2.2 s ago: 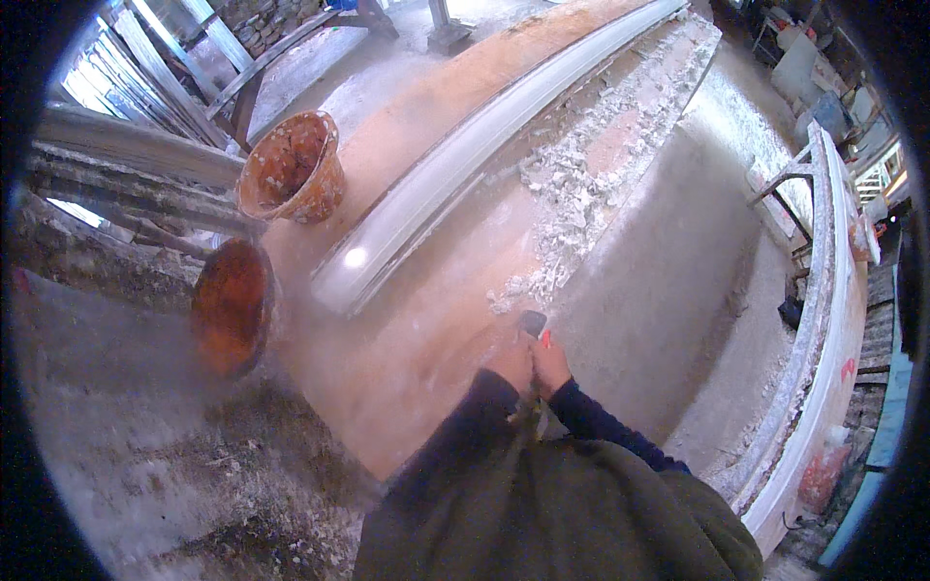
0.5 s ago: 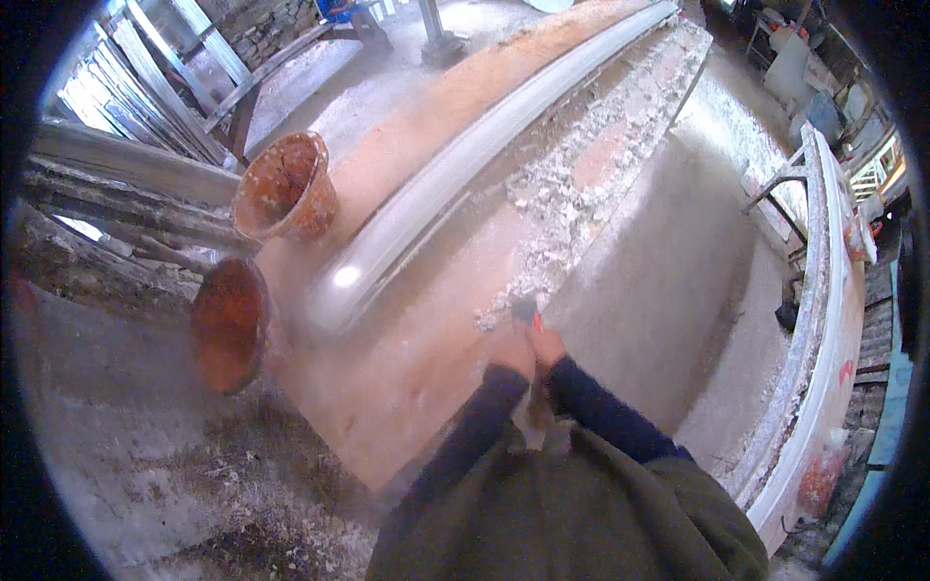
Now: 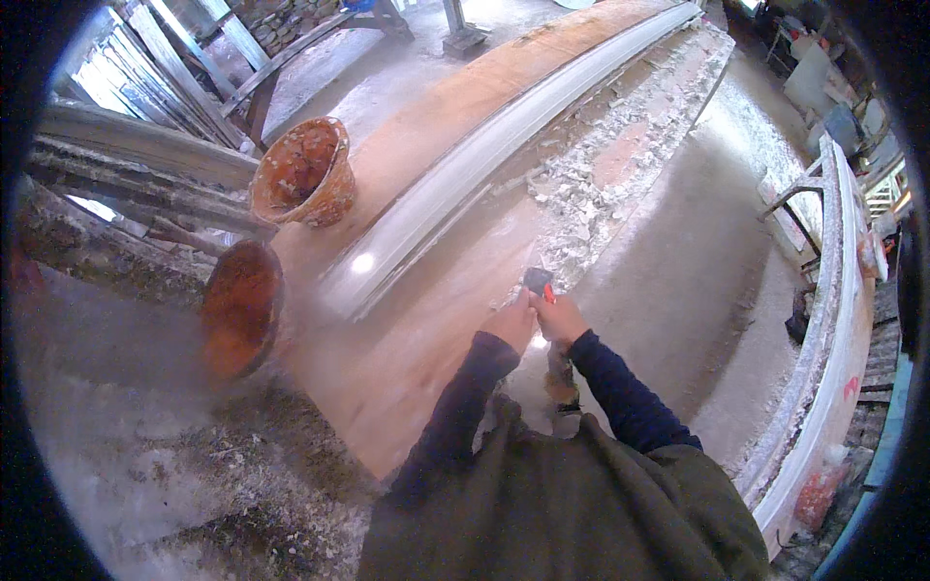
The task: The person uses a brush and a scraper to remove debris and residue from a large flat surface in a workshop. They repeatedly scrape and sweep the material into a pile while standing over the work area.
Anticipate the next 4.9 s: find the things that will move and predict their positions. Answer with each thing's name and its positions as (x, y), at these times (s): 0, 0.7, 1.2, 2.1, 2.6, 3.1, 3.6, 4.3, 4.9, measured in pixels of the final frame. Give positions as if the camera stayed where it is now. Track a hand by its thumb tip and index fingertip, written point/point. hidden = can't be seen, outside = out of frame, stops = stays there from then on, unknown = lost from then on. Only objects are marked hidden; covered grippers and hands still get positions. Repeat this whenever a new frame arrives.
metal scraper: (535, 285) (392, 418) (408, 437) (400, 473) (400, 459) (465, 382) (394, 435) (434, 371) (501, 321)
paintbrush with red handle: (557, 353) (521, 308) (496, 334) (461, 346) (489, 293) (401, 336) (367, 383) (451, 275) (464, 254)
left hand: (530, 311)/(523, 299) (395, 444)/(384, 427) (421, 466)/(402, 452) (407, 500)/(393, 484) (402, 488)/(391, 466) (466, 400)/(463, 376) (402, 470)/(391, 446) (431, 408)/(423, 379) (512, 355)/(495, 333)
right hand: (527, 303)/(534, 316) (519, 290)/(525, 295) (497, 323)/(502, 321) (467, 341)/(471, 340) (488, 277)/(496, 282) (400, 329)/(406, 328) (375, 374)/(379, 370) (464, 259)/(466, 260) (472, 236)/(475, 240)

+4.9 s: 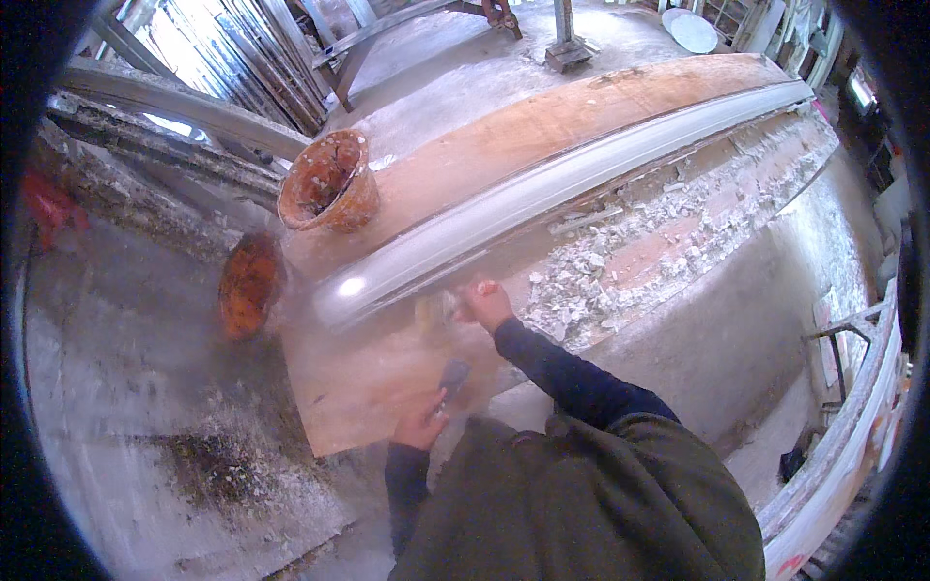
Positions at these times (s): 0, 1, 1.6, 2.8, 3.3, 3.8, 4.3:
metal scraper: (450, 383) (458, 381) (500, 373) (476, 405) (507, 374) (500, 387) (507, 375)
paintbrush with red handle: (450, 305) (636, 217) (535, 405) (471, 451) (483, 428) (484, 446) (478, 430)
left hand: (446, 417)/(441, 391) (447, 414)/(439, 387) (494, 405)/(497, 379) (469, 426)/(474, 409) (489, 400)/(496, 384) (479, 415)/(486, 400) (483, 401)/(488, 388)
right hand: (463, 290)/(467, 293) (650, 213)/(653, 222) (521, 391)/(529, 392) (477, 406)/(474, 420) (500, 386)/(493, 392) (505, 393)/(497, 395) (503, 385)/(497, 384)

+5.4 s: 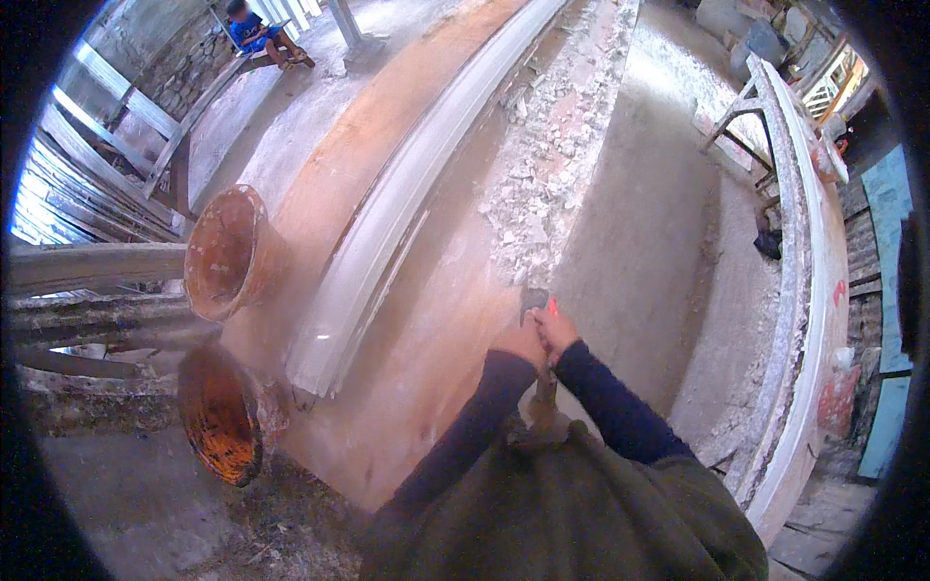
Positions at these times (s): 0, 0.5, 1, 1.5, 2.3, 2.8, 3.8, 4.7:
metal scraper: (532, 304) (534, 282) (528, 249) (438, 355) (514, 339) (534, 266) (521, 311) (517, 331)
paintbrush with red handle: (546, 372) (544, 340) (596, 291) (509, 302) (551, 263) (577, 137) (607, 160) (603, 174)
left hand: (532, 332)/(522, 320) (537, 314)/(529, 302) (525, 270)/(522, 265) (449, 382)/(439, 375) (528, 363)/(505, 348) (545, 296)/(530, 280) (516, 338)/(515, 317) (512, 351)/(513, 329)
right hand: (527, 313)/(528, 320) (532, 283)/(534, 297) (575, 233)/(572, 246) (514, 288)/(518, 282) (559, 246)/(565, 236) (587, 128)/(595, 128) (620, 152)/(629, 153) (613, 168)/(623, 167)

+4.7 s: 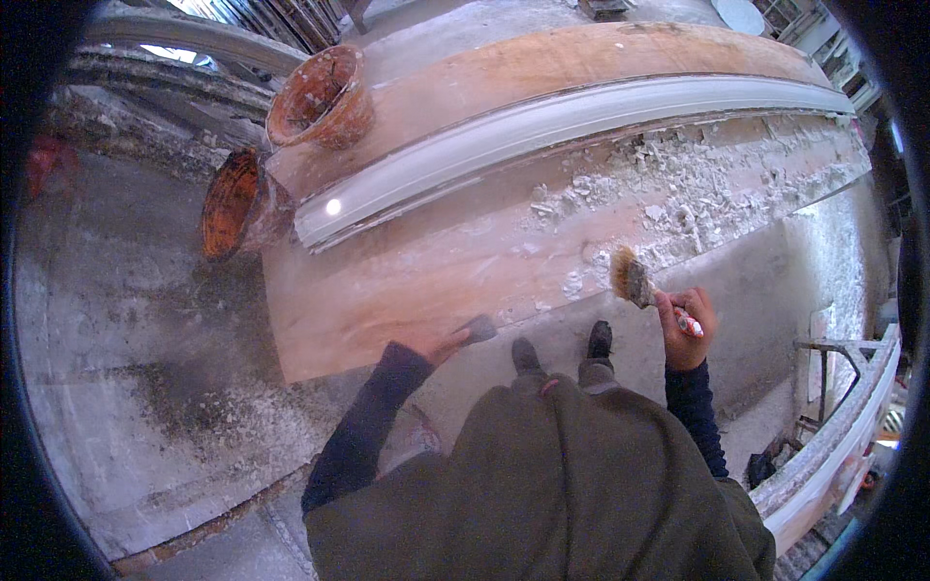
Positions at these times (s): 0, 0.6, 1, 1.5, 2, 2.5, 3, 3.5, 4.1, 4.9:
metal scraper: (474, 331) (487, 319) (494, 315) (489, 318) (500, 316) (573, 289) (592, 275) (541, 297) (551, 297) (560, 290)
paintbrush with red handle: (648, 290) (656, 286) (663, 285) (668, 285) (681, 289) (672, 278) (688, 268) (622, 259) (630, 253) (736, 277)
left hand: (456, 340)/(472, 326) (475, 333)/(471, 318) (483, 321)/(467, 316) (489, 327)/(476, 323) (501, 325)/(486, 323) (557, 291)/(535, 288) (581, 283)/(561, 282) (530, 308)/(508, 310) (551, 304)/(532, 305) (561, 296)/(538, 297)
right hand: (662, 295)/(671, 304) (669, 291)/(677, 299) (678, 289)/(685, 298) (676, 289)/(684, 295) (693, 291)/(700, 299) (684, 282)/(692, 288) (704, 272)/(710, 278) (633, 251)/(643, 249) (647, 244)/(660, 248) (748, 280)/(752, 290)

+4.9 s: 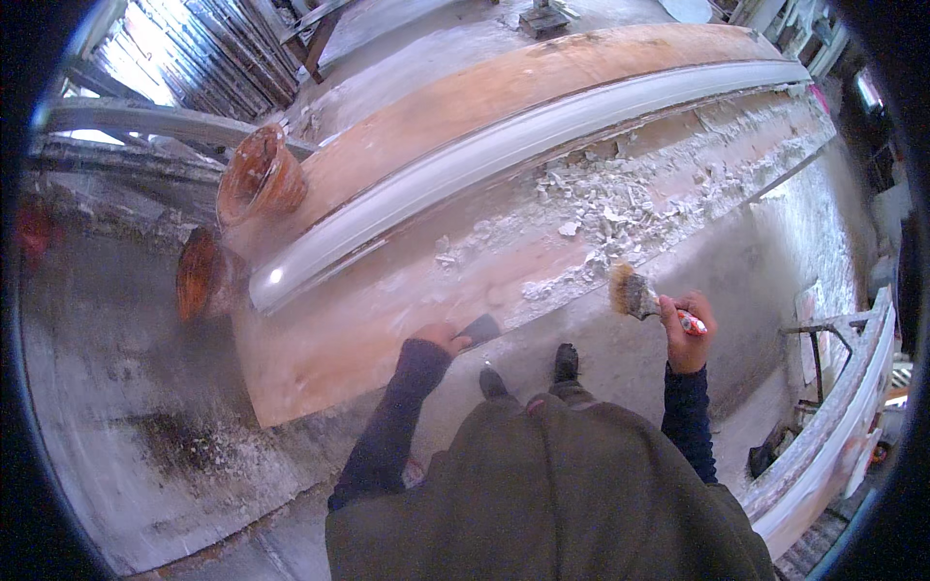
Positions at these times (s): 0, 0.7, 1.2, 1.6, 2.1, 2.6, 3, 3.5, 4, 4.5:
metal scraper: (477, 333) (440, 353) (457, 352) (464, 349) (501, 327) (518, 311) (513, 310) (519, 295) (529, 285) (498, 309)
paintbrush with red handle: (650, 301) (631, 301) (635, 316) (626, 311) (630, 313) (643, 308) (656, 296) (658, 286) (651, 282) (662, 280)
left hand: (475, 339)/(458, 340) (432, 362)/(421, 361) (451, 361)/(437, 361) (460, 356)/(446, 356) (490, 339)/(475, 341) (505, 321)/(491, 320) (507, 314)/(488, 315) (519, 301)/(499, 299) (527, 291)/(508, 290) (487, 316)/(465, 318)
right hand: (664, 302)/(671, 311) (645, 298)/(656, 309) (649, 317)/(658, 326) (640, 313)/(647, 320) (642, 313)/(652, 322) (655, 310)/(665, 318) (667, 298)/(677, 305) (670, 288)/(679, 295) (667, 281)/(677, 288) (670, 280)/(679, 285)

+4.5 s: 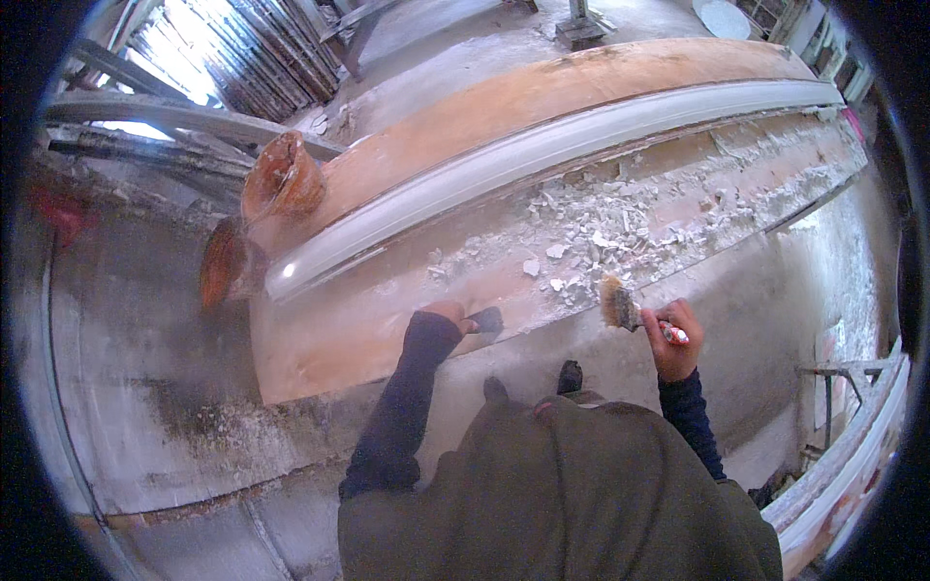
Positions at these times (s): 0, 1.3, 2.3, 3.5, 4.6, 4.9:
metal scraper: (482, 322) (468, 346) (453, 366) (460, 350) (389, 366) (381, 336)
paintbrush with red handle: (638, 312) (611, 324) (598, 323) (573, 313) (501, 251) (452, 271)
left hand: (470, 328)/(451, 327) (456, 355)/(441, 357) (444, 374)/(431, 377) (451, 384)/(442, 357) (384, 396)/(378, 371) (375, 365)/(370, 341)
right hand: (646, 313)/(656, 319) (624, 325)/(634, 333) (605, 324)/(617, 329) (586, 313)/(598, 311) (504, 248)/(510, 246) (466, 267)/(475, 264)

